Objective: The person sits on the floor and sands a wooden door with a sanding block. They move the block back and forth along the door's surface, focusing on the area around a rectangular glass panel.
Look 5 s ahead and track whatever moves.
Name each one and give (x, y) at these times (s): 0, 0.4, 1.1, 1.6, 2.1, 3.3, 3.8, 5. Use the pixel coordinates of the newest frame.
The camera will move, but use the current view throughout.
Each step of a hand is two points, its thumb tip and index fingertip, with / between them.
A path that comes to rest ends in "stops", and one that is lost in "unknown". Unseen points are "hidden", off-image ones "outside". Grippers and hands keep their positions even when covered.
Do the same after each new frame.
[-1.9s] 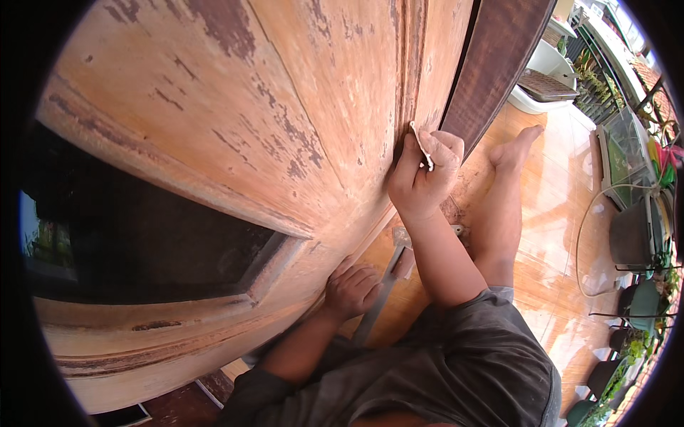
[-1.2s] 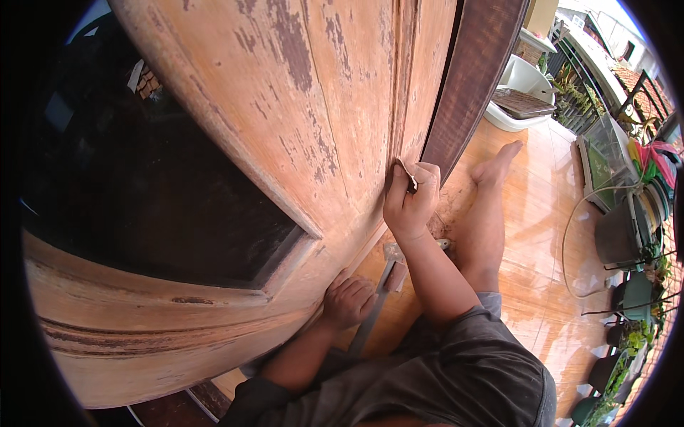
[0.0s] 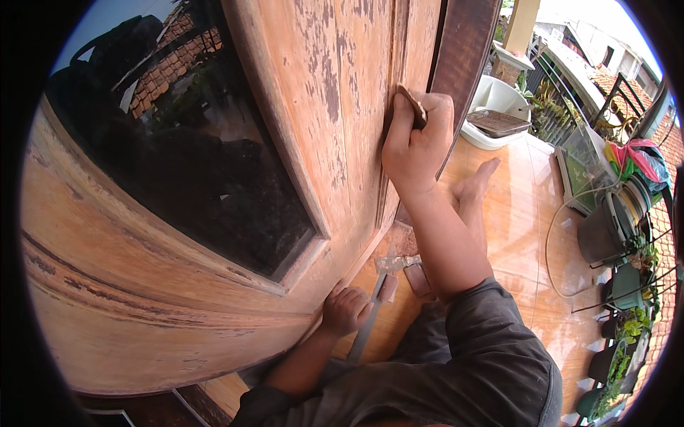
folded brown sandpaper piece: (413, 106) (403, 151) (421, 53) (408, 120) (421, 20) (416, 33) hidden outside
right hand: (399, 91)/(410, 93) (390, 130)/(400, 134) (405, 41)/(416, 48) (398, 96)/(410, 101) (409, 10)/(422, 15) (408, 9)/(417, 12) unknown

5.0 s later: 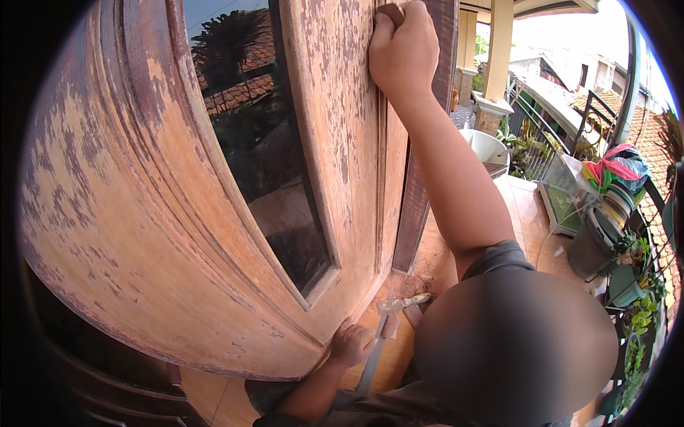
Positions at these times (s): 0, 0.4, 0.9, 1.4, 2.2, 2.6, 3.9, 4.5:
folded brown sandpaper piece: (391, 14) (393, 113) (391, 116) (396, 71) (396, 114) (396, 137) (389, 231) (383, 184)
right hand: (383, 15)/(395, 20) (382, 104)/(390, 111) (380, 106)/(390, 111) (379, 65)/(397, 66) outside/(394, 3) (380, 130)/(387, 127) (383, 229)/(386, 226) (372, 174)/(381, 177)

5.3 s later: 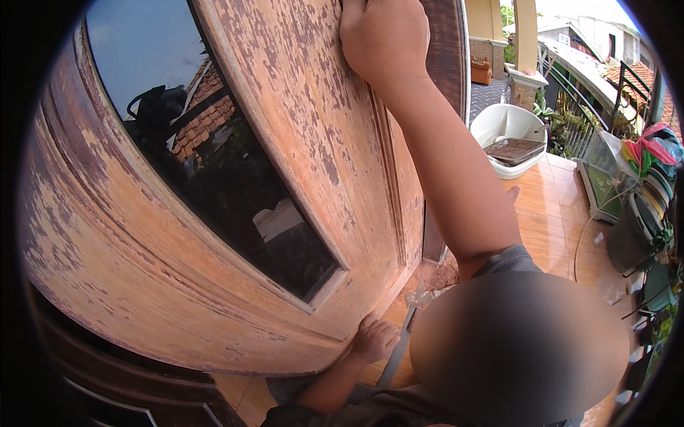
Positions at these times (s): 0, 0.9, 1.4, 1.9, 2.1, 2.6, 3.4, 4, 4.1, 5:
folded brown sandpaper piece: hidden (398, 192) (394, 172) (385, 86) (401, 202) (404, 232) (413, 224) (417, 236) (420, 197) (405, 255)
right hand: (353, 3)/(368, 7) (387, 183)/(394, 186) (382, 166)/(391, 170) (374, 91)/(387, 94) (390, 191)/(397, 192) (394, 222)/(400, 222) (403, 216)/(408, 218) (404, 228)/(408, 230) (407, 193)/(412, 193) (396, 248)/(404, 247)

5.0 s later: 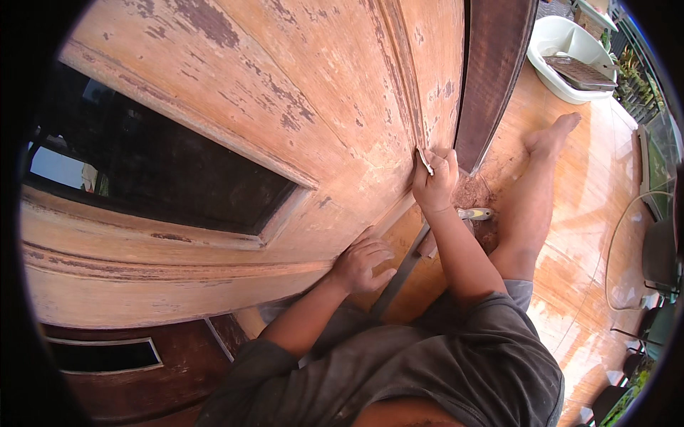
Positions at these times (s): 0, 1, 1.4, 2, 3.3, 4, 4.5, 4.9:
folded brown sandpaper piece: (424, 161) (417, 161) (420, 162) (409, 151) (424, 171) (404, 174) (408, 176) (409, 175)
right hand: (414, 148)/(425, 150) (408, 157)/(413, 150) (408, 146)/(413, 136) (405, 145)/(408, 135) (420, 173)/(422, 165) (406, 177)/(409, 168) (405, 171)/(403, 155) (405, 175)/(402, 155)

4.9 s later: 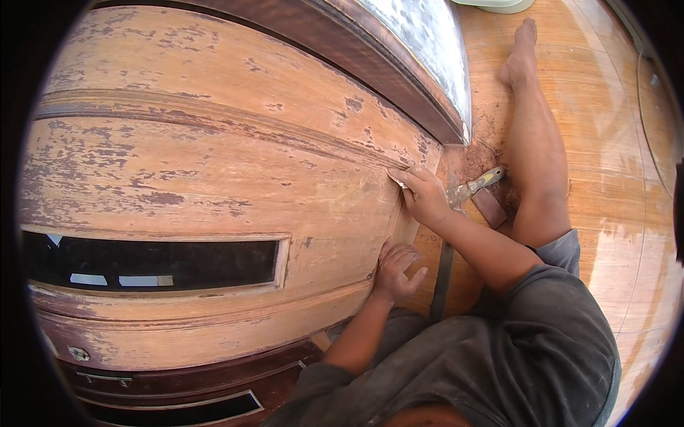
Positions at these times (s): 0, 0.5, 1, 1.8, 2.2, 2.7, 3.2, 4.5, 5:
folded brown sandpaper piece: (398, 180) (384, 173) (391, 181) (393, 179) (353, 164) (328, 152) (333, 154) (252, 119) (236, 105)
right hand: (396, 181)/(381, 167) (393, 178)/(379, 169) (395, 180)/(382, 169) (391, 176)/(377, 166) (373, 173)/(357, 160) (351, 162)/(332, 149) (336, 154)/(320, 141) (277, 131)/(257, 121) (258, 120)/(244, 113)

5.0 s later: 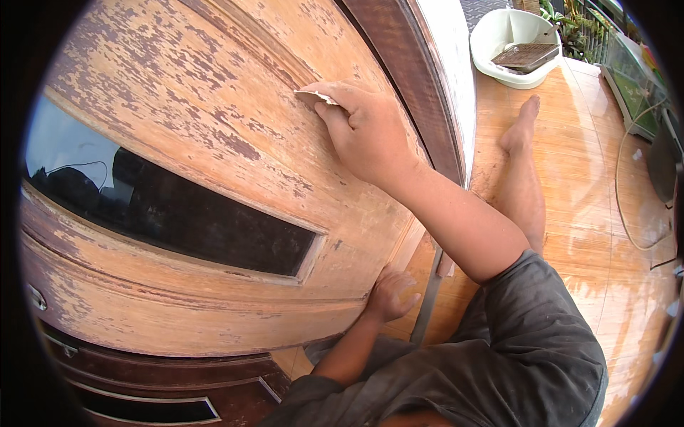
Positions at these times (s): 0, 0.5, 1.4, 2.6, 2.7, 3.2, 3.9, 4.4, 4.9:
folded brown sandpaper piece: (316, 98) (327, 110) (330, 112) (357, 141) (338, 121) (311, 90) (239, 10) (232, 0) outside
right hand: (334, 119)/(321, 108) (343, 127)/(330, 116) (341, 127)/(329, 114) (347, 135)/(336, 124) (333, 118)/(320, 106) (308, 88)/(294, 79) (256, 31)/(263, 25) (249, 23)/(260, 18) (244, 18)/(255, 13)

